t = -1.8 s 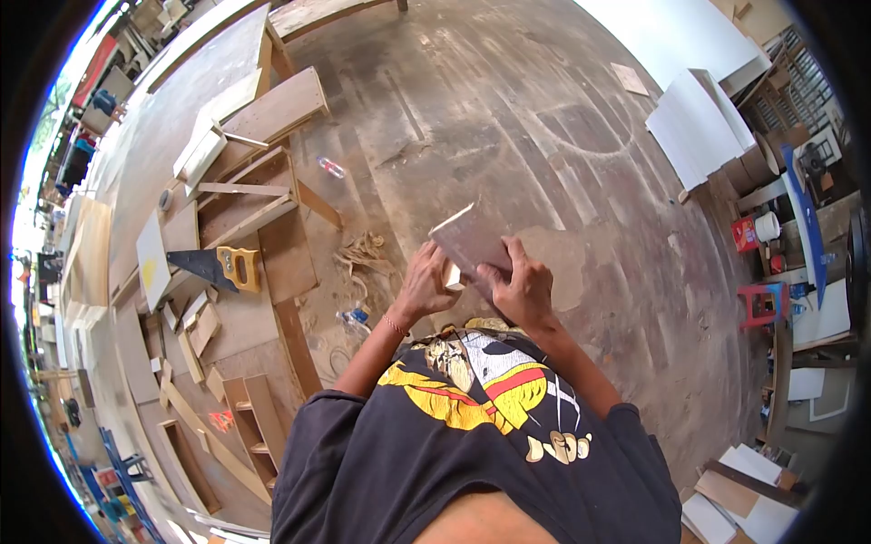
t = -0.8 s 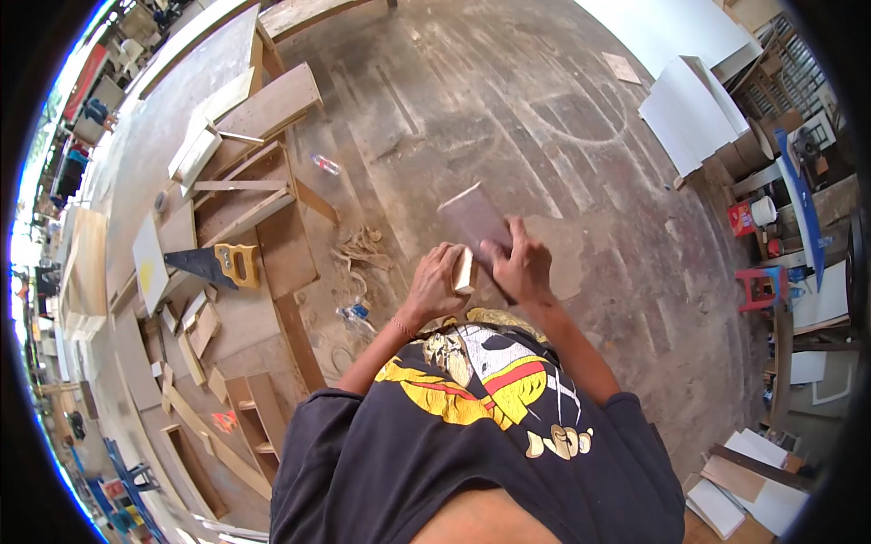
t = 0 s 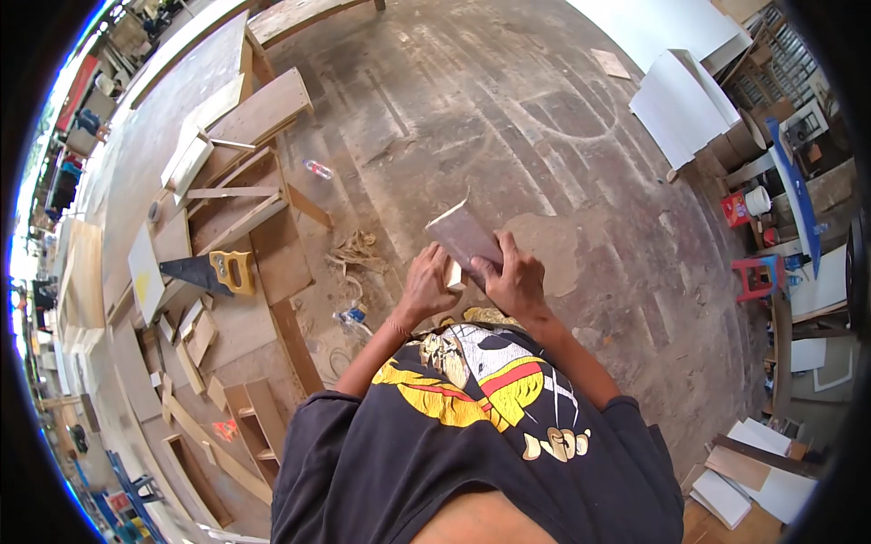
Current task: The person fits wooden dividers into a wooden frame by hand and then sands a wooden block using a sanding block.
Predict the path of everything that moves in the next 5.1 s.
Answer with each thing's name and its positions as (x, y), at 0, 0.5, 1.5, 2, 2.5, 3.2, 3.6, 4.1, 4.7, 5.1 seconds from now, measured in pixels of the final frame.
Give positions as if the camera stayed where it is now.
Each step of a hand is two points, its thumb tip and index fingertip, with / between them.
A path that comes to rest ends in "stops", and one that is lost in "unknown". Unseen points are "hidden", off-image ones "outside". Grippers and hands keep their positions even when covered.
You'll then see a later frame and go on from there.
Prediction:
dark brown sanding block: (472, 250) (473, 257) (605, 223) (681, 245) (717, 269) (745, 236) (756, 265) (765, 340) (762, 366) (761, 382)
small light wooden block: (453, 276) (452, 280) (567, 243) (631, 256) (691, 273) (719, 232) (731, 253) (745, 322) (744, 349) (747, 364)
left hand: (458, 292)/(455, 251) (457, 292)/(452, 252) (562, 261)/(573, 223) (634, 267)/(647, 247) (687, 285)/(700, 262) (715, 237)/(731, 228) (724, 254)/(740, 255) (739, 321)/(752, 324) (739, 351)/(751, 359) (742, 361)/(753, 372)
right hand: (477, 258)/(496, 236) (474, 266)/(493, 245) (604, 231)/(622, 227) (677, 257)/(691, 255) (714, 276)/(723, 283) (741, 239)/(749, 250) (751, 264)/(759, 276) (761, 337)/(768, 350) (758, 363)/(761, 377) (760, 377)/(760, 391)

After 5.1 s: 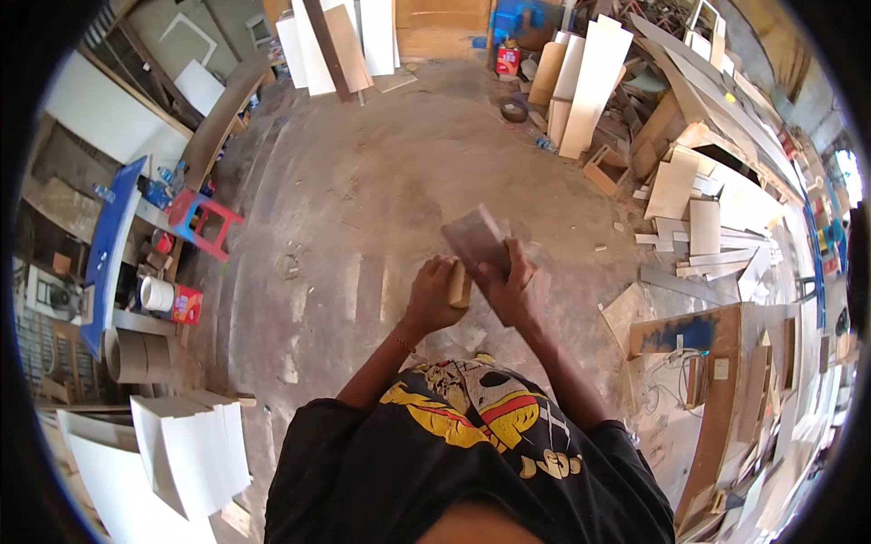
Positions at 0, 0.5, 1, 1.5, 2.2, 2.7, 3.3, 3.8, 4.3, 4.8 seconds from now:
dark brown sanding block: (486, 256) (479, 238) (485, 253) (497, 246) (495, 263) (499, 252) (495, 266) (497, 244) (532, 247) (520, 256)
small light wooden block: (459, 284) (456, 273) (458, 271) (472, 278) (460, 278) (472, 290) (461, 282) (470, 293) (495, 282) (479, 281)
left hand: (461, 295)/(455, 262) (461, 285)/(455, 252) (466, 277)/(458, 243) (474, 287)/(471, 254) (465, 283)/(458, 250) (471, 299)/(470, 265) (467, 287)/(459, 254) (475, 300)/(481, 269) (493, 288)/(504, 259) (480, 290)/(487, 259)
right hand: (482, 267)/(500, 247) (481, 249)/(498, 230) (491, 264)/(507, 246) (501, 255)/(516, 238) (494, 264)/(511, 246) (498, 251)/(514, 236) (492, 264)/(508, 248) (499, 261)/(517, 250) (531, 264)/(550, 257) (518, 272)/(539, 264)

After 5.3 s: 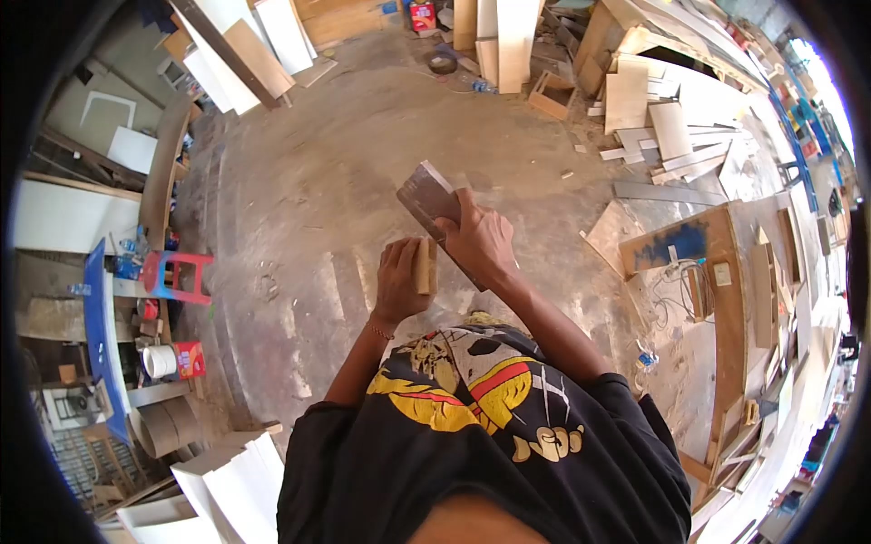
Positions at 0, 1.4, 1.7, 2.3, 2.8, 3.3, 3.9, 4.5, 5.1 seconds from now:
dark brown sanding block: (440, 215) (419, 215) (434, 212) (449, 218) (415, 245) (406, 294) (489, 274) (553, 253) (557, 256)
small light wooden block: (425, 267) (405, 263) (404, 268) (418, 269) (390, 290) (377, 317) (448, 297) (503, 274) (524, 275)
left hand: (427, 276)/(418, 240) (389, 260)/(392, 242) (377, 270)/(400, 245) (393, 262)/(408, 248) (371, 284)/(380, 274) (371, 308)/(384, 286) (451, 306)/(456, 279) (512, 293)/(503, 261) (540, 302)/(523, 256)
right hand: (443, 221)/(462, 206) (420, 224)/(438, 204) (429, 217)/(448, 202) (448, 227)/(469, 213) (413, 256)/(438, 242) (401, 302)/(428, 291) (485, 278)/(510, 273) (547, 258)/(570, 251) (553, 262)/(574, 257)

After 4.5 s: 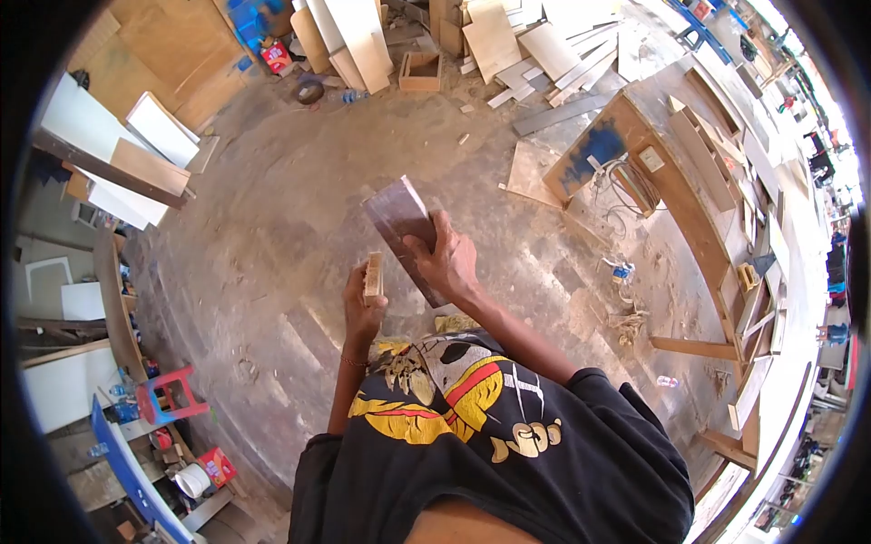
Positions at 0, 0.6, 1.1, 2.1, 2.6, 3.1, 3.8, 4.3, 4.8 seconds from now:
dark brown sanding block: (411, 234) (417, 234) (402, 236) (434, 239) (432, 219) (433, 219) (438, 221) (428, 217) (419, 229)
small light wooden block: (373, 277) (388, 270) (374, 273) (398, 263) (406, 261) (412, 265) (417, 262) (413, 262) (405, 264)
left hand: (382, 293)/(375, 263) (410, 289)/(385, 251) (388, 289)/(366, 253) (431, 284)/(412, 238) (437, 292)/(407, 241) (438, 292)/(412, 250) (438, 287)/(409, 240) (439, 293)/(407, 241) (436, 288)/(400, 239)
right hand: (406, 241)/(429, 223) (415, 242)/(436, 226) (400, 241)/(418, 223) (446, 260)/(464, 232) (434, 241)/(452, 214) (437, 235)/(454, 210) (441, 231)/(458, 207) (434, 229)/(452, 209) (429, 248)/(445, 219)

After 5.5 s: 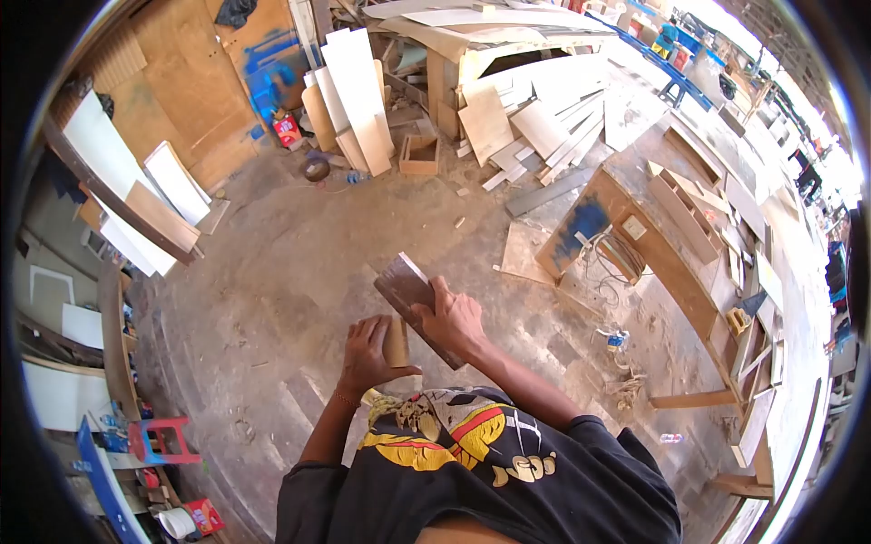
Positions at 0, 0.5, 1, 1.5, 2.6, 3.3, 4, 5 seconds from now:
dark brown sanding block: (419, 305) (432, 312) (420, 302) (421, 325) (410, 322) (408, 299) (402, 314) (400, 325)
small light wooden block: (396, 341) (389, 326) (394, 335) (378, 345) (376, 342) (369, 329) (377, 335) (373, 345)
left hand: (419, 370)/(386, 318) (415, 356)/(378, 301) (417, 366)/(386, 309) (399, 374)/(369, 321) (405, 371)/(370, 322) (366, 340)/(374, 307) (386, 340)/(377, 315) (378, 346)/(373, 331)
right hand: (418, 308)/(435, 288) (427, 309)/(445, 293) (417, 302)/(435, 282) (415, 322)/(432, 303) (407, 319)/(423, 296) (404, 300)/(422, 282) (404, 322)/(419, 300) (399, 332)/(415, 309)

